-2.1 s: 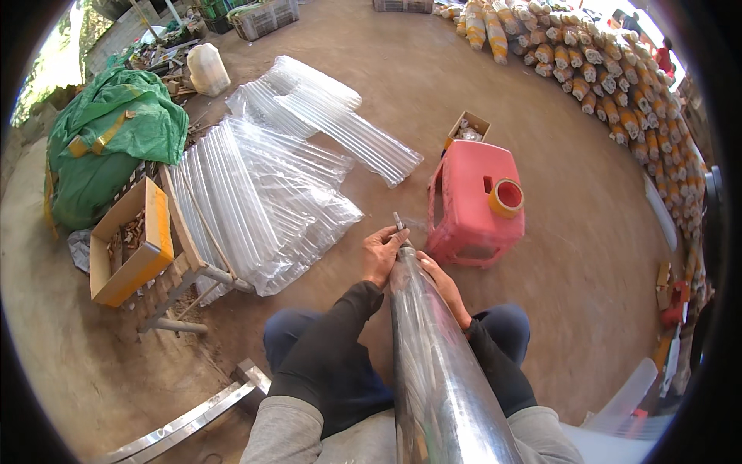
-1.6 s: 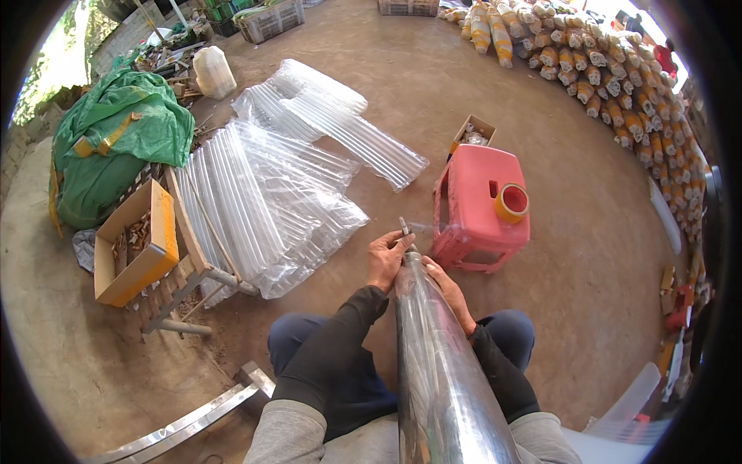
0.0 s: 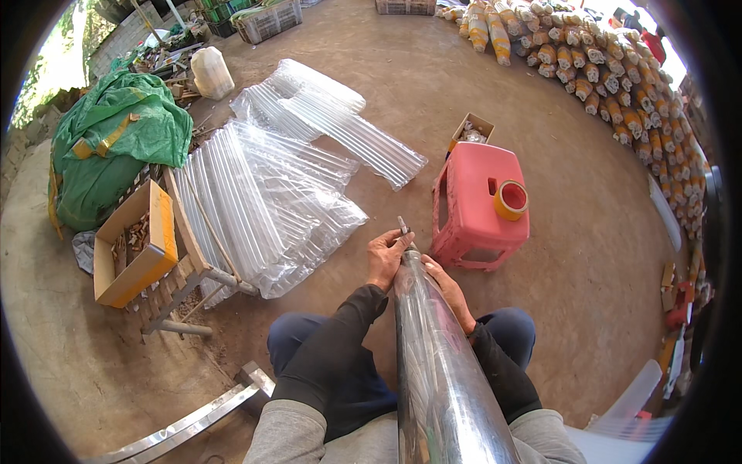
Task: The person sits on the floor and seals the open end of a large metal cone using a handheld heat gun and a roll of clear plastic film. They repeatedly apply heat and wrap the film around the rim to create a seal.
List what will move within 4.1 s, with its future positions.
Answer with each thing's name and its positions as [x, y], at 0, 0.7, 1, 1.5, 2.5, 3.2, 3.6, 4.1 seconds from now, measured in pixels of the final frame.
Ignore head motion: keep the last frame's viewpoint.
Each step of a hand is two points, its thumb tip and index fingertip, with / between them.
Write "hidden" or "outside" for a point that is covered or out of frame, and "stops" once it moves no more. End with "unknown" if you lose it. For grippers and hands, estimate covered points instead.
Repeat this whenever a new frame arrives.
left hand: [412, 235]/[410, 234] [411, 235]/[410, 233] [410, 234]/[407, 229] [405, 234]/[396, 233] [404, 236]/[400, 235] [399, 231]/[391, 231] stops

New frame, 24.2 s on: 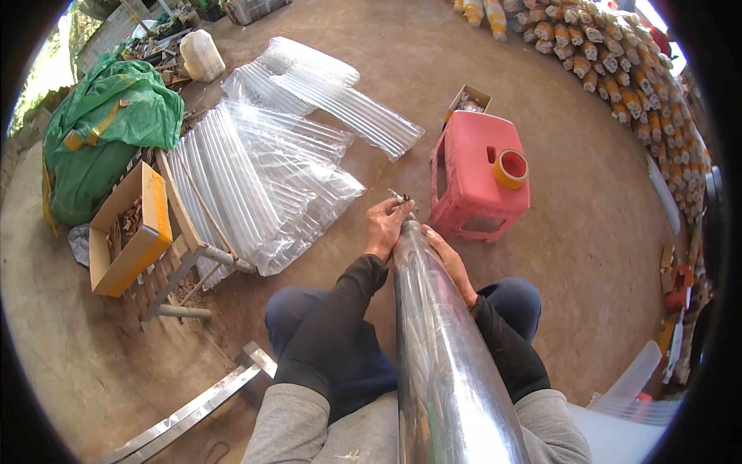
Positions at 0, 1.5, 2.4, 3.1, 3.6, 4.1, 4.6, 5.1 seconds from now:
large shiny metal tube (water pipe): [443, 345] [447, 352] [447, 353] [446, 351] [437, 338] [438, 332] [437, 332] [449, 322]
left hand: [412, 203]/[411, 206] [413, 205]/[412, 209] [413, 205]/[412, 208] [412, 206]/[406, 208] [405, 203]/[398, 203] [403, 200]/[395, 201] [404, 202]/[393, 203] [403, 200]/[398, 199]

